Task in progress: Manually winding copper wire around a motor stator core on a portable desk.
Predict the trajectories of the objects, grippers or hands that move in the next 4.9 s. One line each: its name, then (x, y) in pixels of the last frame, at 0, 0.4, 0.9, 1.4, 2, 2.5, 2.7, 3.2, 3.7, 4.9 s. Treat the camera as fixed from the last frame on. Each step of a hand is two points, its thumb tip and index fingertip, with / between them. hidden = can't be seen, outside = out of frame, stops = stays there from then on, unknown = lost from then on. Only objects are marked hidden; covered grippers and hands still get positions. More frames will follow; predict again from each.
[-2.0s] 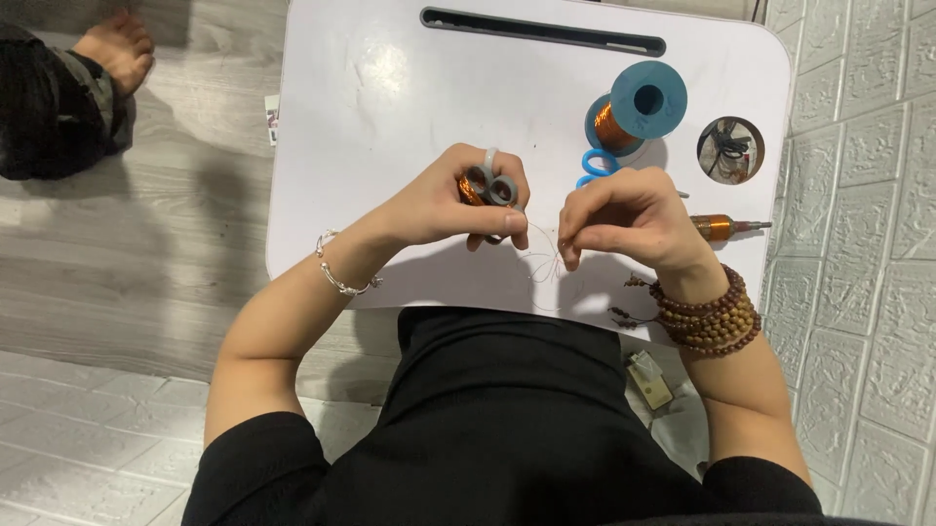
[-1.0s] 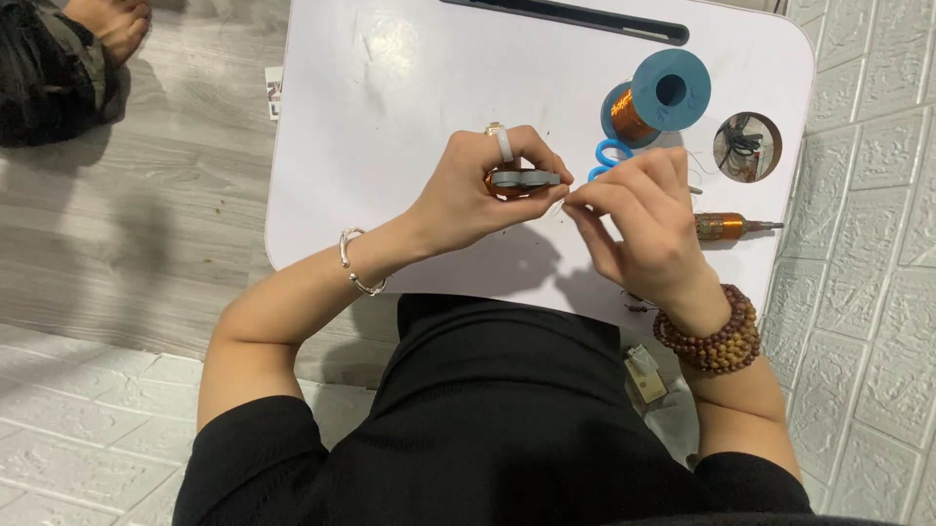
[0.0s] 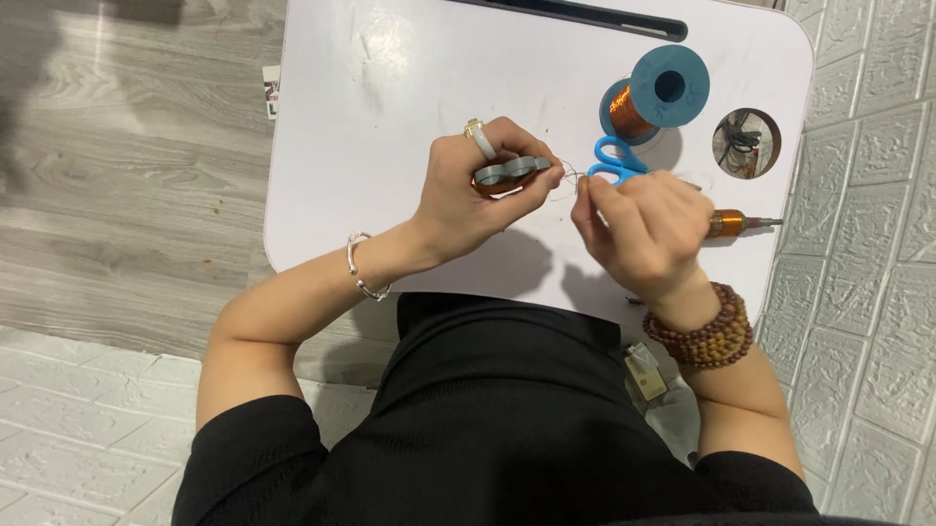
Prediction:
grey stator core with copper windings: (509, 174) (509, 184) (511, 158) (490, 131) (479, 132) (479, 141) (478, 145) (490, 160) (508, 180) (492, 169)
thin copper wire strand: (569, 175) (575, 176) (574, 161) (552, 159) (579, 123) (574, 156) (568, 171) (570, 187) (576, 167) (567, 155)
left hand: (551, 169)/(542, 162) (562, 179)/(544, 176) (569, 163)/(556, 166) (526, 127)/(522, 137) (514, 150)/(515, 152) (527, 160)/(516, 166) (523, 163)/(513, 167) (534, 179)/(519, 185) (543, 207)/(542, 199) (530, 163)/(522, 165)
right hand: (585, 176)/(590, 183) (554, 193)/(555, 202) (556, 172)/(557, 201) (583, 164)/(568, 173) (624, 124)/(617, 127) (638, 142)/(633, 130) (617, 192)/(605, 136) (586, 185)/(583, 186) (602, 161)/(592, 162) (600, 149)/(609, 141)

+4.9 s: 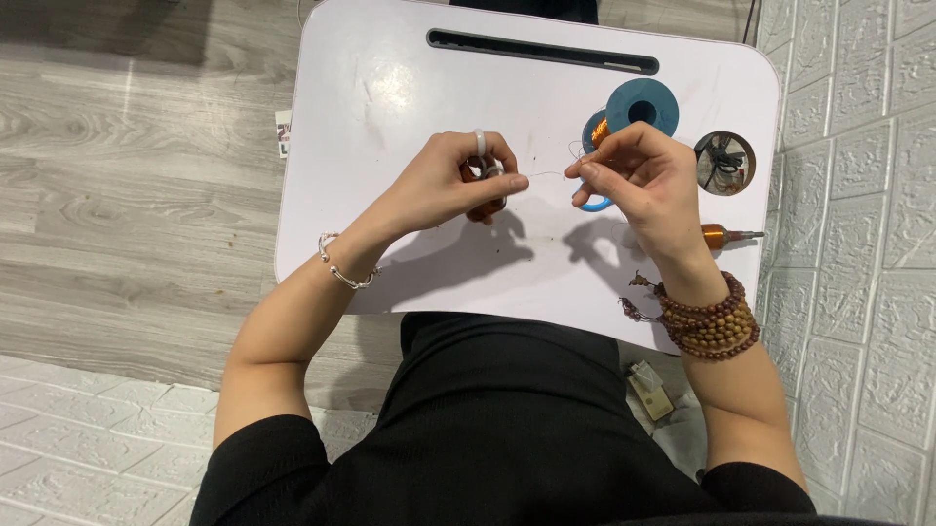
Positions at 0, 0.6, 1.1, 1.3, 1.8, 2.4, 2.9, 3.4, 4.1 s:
grey stator core with copper windings: (484, 187) (487, 209) (480, 210) (477, 210) (473, 220) (453, 190) (451, 180) (462, 190) (473, 200)
thin copper wire strand: (553, 172) (558, 176) (549, 195) (542, 206) (552, 200) (549, 177) (552, 165) (553, 173) (556, 196)
left hand: (519, 181)/(512, 183) (523, 186)/(539, 180) (519, 194)/(525, 195) (516, 197)/(520, 202) (517, 217)/(515, 223) (491, 175)/(494, 183) (488, 162)/(493, 165) (499, 171)/(505, 173) (508, 194)/(516, 192)
right hand: (584, 166)/(592, 159) (571, 178)/(575, 169) (560, 191)/(549, 190) (549, 202)/(548, 202) (564, 190)/(571, 194) (574, 182)/(578, 175) (596, 172)/(592, 146) (589, 173)/(586, 160) (573, 184)/(571, 176)

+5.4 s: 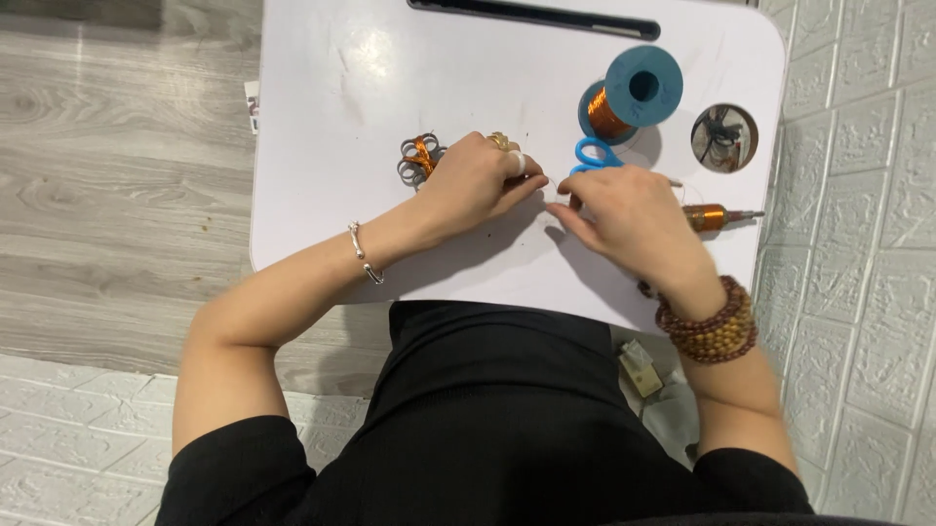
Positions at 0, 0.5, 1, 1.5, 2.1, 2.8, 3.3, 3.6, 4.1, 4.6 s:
thin copper wire strand: (553, 186) (529, 172) (534, 152) (544, 175) (547, 161) (549, 155) (551, 159) (555, 163) (545, 173) (525, 200)
left hand: (538, 180)/(538, 179) (526, 144)/(532, 155) (523, 148)/(526, 142) (541, 177)/(552, 161) (530, 170)/(539, 183) (516, 148)/(519, 147) (524, 145)/(526, 146) (517, 150)/(520, 154) (500, 150)/(515, 122) (491, 210)/(510, 195)
right hand: (561, 205)/(564, 190) (522, 194)/(519, 193) (546, 182)/(540, 189) (569, 172)/(546, 191) (557, 155)/(552, 146) (578, 162)/(571, 159) (575, 167)/(570, 166) (587, 169)/(585, 161) (603, 188)/(602, 179) (595, 180)/(580, 153)

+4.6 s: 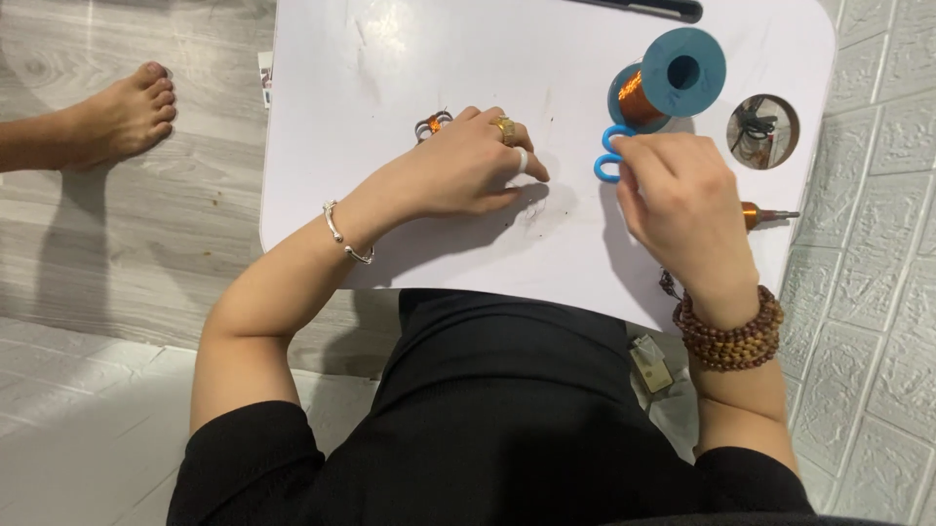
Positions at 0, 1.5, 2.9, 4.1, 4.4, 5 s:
thin copper wire strand: (550, 186) (546, 175) (557, 153) (550, 169) stops
left hand: (512, 195)/(534, 179) (539, 153)/(555, 159) (530, 143)/(529, 158) (541, 167)/(538, 169) (536, 154)/(537, 153) (537, 144)/(540, 145)
right hand: (628, 167)/(615, 137) (545, 197)/(538, 199) (609, 155)/(605, 171) (565, 169)/(559, 163) (562, 185)/(558, 184) (565, 176)/(566, 178)

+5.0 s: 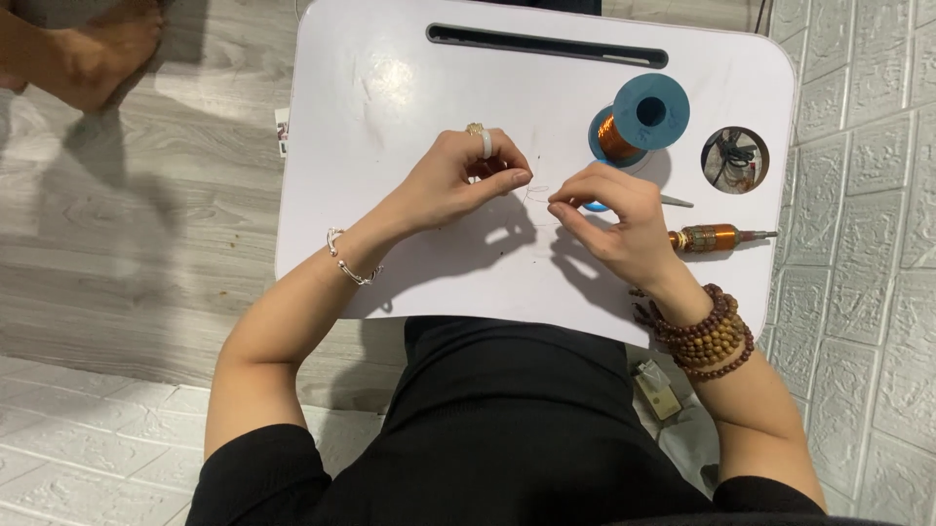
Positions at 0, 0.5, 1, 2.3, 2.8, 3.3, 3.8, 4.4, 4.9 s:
thin copper wire strand: (538, 196) (544, 198) (549, 197) (552, 200) (550, 199) (554, 182) (555, 193) (538, 201) (548, 195)
left hand: (525, 174)/(527, 176) (522, 172)/(528, 174) (532, 192)/(535, 186) (530, 181)/(533, 177) (535, 190)/(523, 191) (539, 199)/(548, 188) (545, 190)/(523, 178) (542, 179)/(547, 172) (545, 192)/(542, 191)
right hand: (552, 203)/(554, 204) (563, 192)/(559, 201) (568, 187)/(560, 198) (570, 203)/(564, 208) (570, 192)/(563, 193) (572, 187)/(565, 190) (568, 196)/(560, 200) (544, 219)/(534, 209) (558, 196)/(540, 178)

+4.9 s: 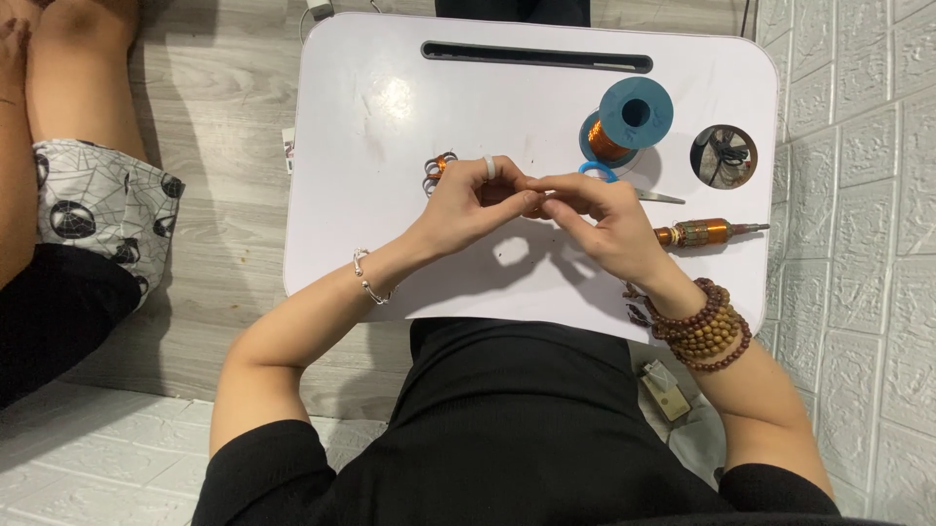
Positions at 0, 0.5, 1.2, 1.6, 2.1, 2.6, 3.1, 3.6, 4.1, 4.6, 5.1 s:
grey stator core with copper windings: (440, 172) (440, 172) (440, 172) (440, 172) (434, 167) (395, 133) (387, 146) (372, 117) (352, 124) (388, 139) (419, 155)
thin copper wire strand: (540, 200) (543, 196) (536, 183) (541, 183) (526, 174) (507, 166) (499, 164) (510, 140) (515, 131) (537, 143) (489, 163)
left hand: (536, 197)/(534, 197) (533, 200)/(510, 197) (514, 158)/(506, 169) (492, 142)/(497, 136) (434, 183)/(445, 159) (435, 154)/(418, 126) (394, 107)/(399, 105) (409, 120)/(421, 85) (378, 105)/(416, 79) (435, 154)/(443, 127) (466, 153)/(478, 121)
right hand: (549, 202)/(531, 185) (551, 201)/(543, 173) (560, 209)/(553, 201) (582, 205)/(577, 200) (603, 197)/(596, 193) (593, 199)/(588, 208) (587, 203)/(582, 201) (617, 179)/(609, 174) (673, 143)/(662, 143) (641, 160)/(637, 158) (470, 164)/(477, 139)

